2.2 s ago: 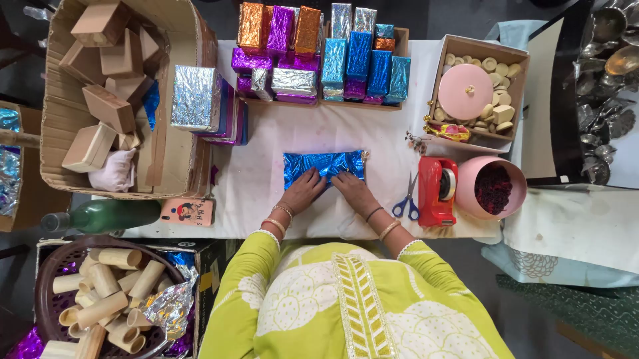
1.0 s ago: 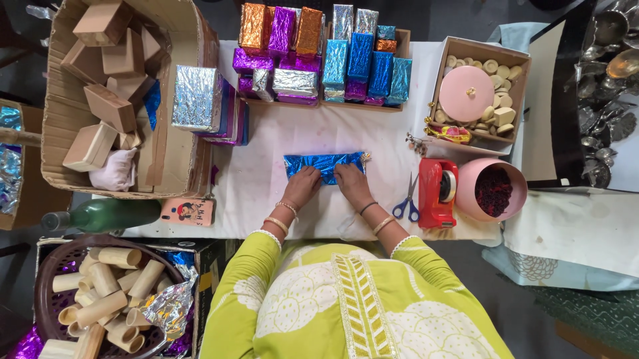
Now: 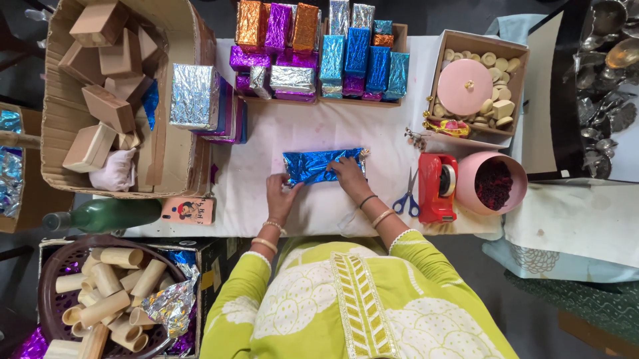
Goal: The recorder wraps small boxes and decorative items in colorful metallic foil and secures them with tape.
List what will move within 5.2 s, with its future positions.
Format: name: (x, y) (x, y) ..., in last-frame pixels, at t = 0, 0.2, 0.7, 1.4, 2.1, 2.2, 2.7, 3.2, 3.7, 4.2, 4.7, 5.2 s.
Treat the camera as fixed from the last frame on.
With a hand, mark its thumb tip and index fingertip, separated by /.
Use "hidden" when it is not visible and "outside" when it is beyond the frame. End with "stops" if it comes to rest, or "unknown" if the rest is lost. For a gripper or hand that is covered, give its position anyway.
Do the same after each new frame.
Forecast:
left hand: (302, 184)/(289, 179) (301, 193)/(290, 181) (282, 172)/(280, 174) (308, 183)/(302, 167) (312, 180)/(312, 174) (321, 183)/(321, 177) (324, 207)/(325, 193) (323, 185)/(325, 171) (320, 192)/(329, 174) (322, 184)/(324, 171) (316, 193)/(326, 167) (313, 183)/(324, 165)
right hand: (336, 172)/(329, 169) (336, 171)/(330, 169) (335, 172)/(330, 170) (335, 172)/(330, 167) (337, 190)/(331, 179) (340, 191)/(331, 182) (338, 192)/(327, 180) (339, 195)/(331, 184) (341, 183)/(329, 169) (340, 187)/(328, 171) (342, 196)/(332, 183) (359, 184)/(362, 179)

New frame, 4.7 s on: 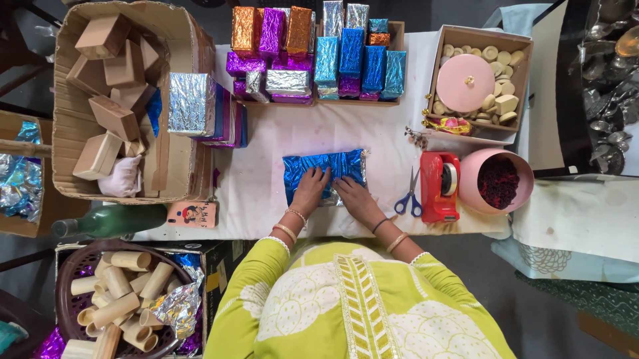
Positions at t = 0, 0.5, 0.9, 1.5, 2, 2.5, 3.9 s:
right hand: (344, 196)/(334, 183) (361, 184)/(364, 178) (349, 175)/(358, 175) (344, 208)/(339, 194) (341, 197)/(339, 194) (343, 200)/(338, 194) (340, 181)/(336, 177)

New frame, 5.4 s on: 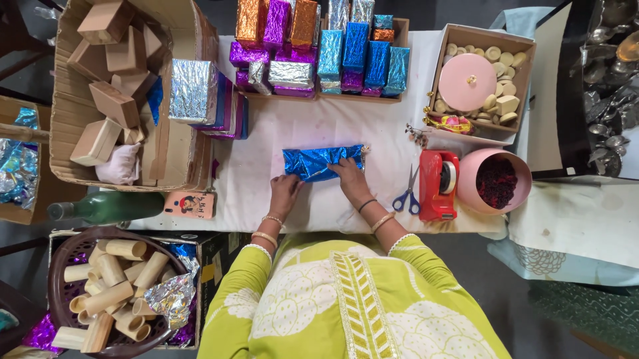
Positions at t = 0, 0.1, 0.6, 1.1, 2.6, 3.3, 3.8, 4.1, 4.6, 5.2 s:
left hand: (304, 182)/(299, 183) (303, 176)/(298, 178) (312, 189)/(311, 177) (311, 183)/(311, 179) (311, 190)/(314, 178) (300, 178)/(298, 175) (304, 178)/(297, 176) (306, 172)/(300, 172) (305, 175)/(307, 172) (325, 176)/(314, 165)

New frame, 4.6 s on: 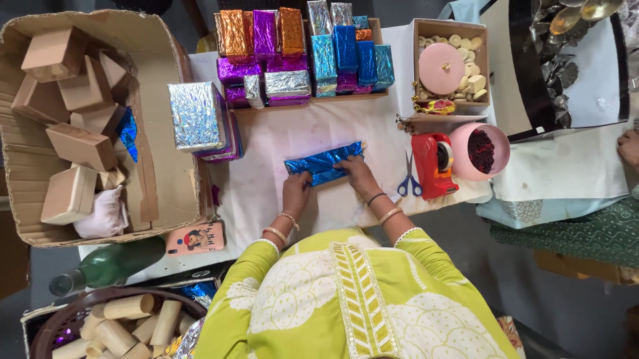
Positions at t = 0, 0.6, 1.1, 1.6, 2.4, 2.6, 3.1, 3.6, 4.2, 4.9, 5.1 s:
left hand: (308, 184)/(310, 180) (328, 180)/(314, 172) (324, 180)/(314, 175) (326, 180)/(315, 177) (327, 191)/(333, 181) (327, 191)/(334, 176) stops
right hand: (346, 170)/(335, 166) (347, 171)/(336, 166) (346, 173)/(335, 167) (348, 173)/(340, 165) (348, 177)/(348, 166) (348, 175)/(351, 166) (358, 167)/(363, 162) (373, 158)/(378, 157) (467, 186)/(466, 187) (452, 185)/(456, 187) (452, 188)/(454, 188)

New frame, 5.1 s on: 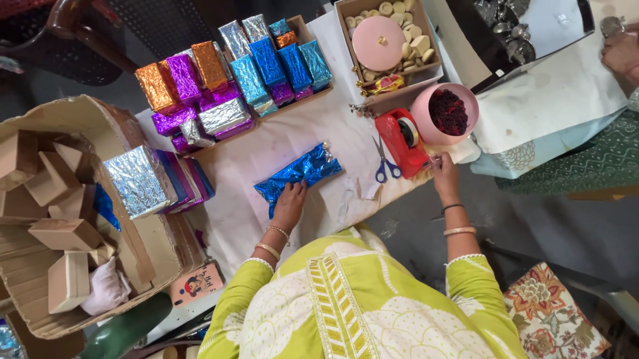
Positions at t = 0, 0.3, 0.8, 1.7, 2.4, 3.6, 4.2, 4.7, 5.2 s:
box in blue metallic foil: (299, 174) (298, 173) (299, 175) (295, 177) (293, 180) (295, 168) (287, 162) (288, 165) (285, 167)
piece of clear tape: (427, 156) (428, 165) (423, 174) hidden hidden hidden hidden hidden hidden
left hand: (298, 198)/(304, 180) (297, 198)/(303, 179) (299, 198)/(305, 180) (301, 199)/(304, 183) (301, 200)/(304, 182) (301, 193)/(280, 161) (288, 169)/(268, 150) (285, 164)/(275, 158) (280, 165)/(274, 159)
right hand: (431, 159)/(434, 158) (430, 164)/(436, 162) (427, 171)/(428, 170) (308, 180)/(302, 176) (311, 176)/(301, 161) (312, 172)/(316, 167) (299, 167)/(292, 146) (294, 165)/(295, 151) (289, 162)/(292, 153)

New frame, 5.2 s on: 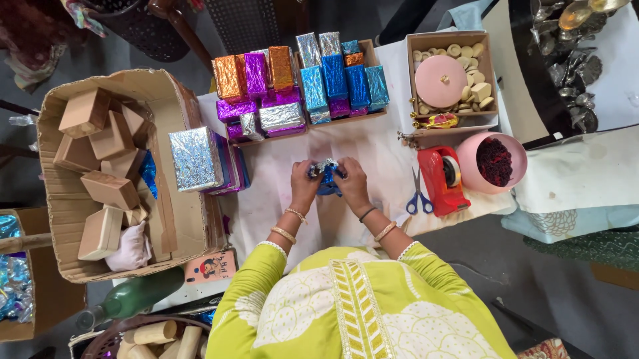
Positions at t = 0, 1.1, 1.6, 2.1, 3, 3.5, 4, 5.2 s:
left hand: (322, 173)/(318, 166) (317, 177)/(316, 172) (322, 190)/(325, 175) (321, 191)/(326, 177) (319, 182)/(322, 163) (319, 171)/(319, 167) (324, 175)/(319, 168) (322, 190)/(327, 176)
right hand: (334, 172)/(339, 164) (331, 177)/(330, 172) (335, 169)/(332, 156) (333, 174)/(330, 169) (335, 178)/(331, 169) (334, 172)/(331, 165) (330, 173)/(334, 164) (339, 189)/(330, 178)

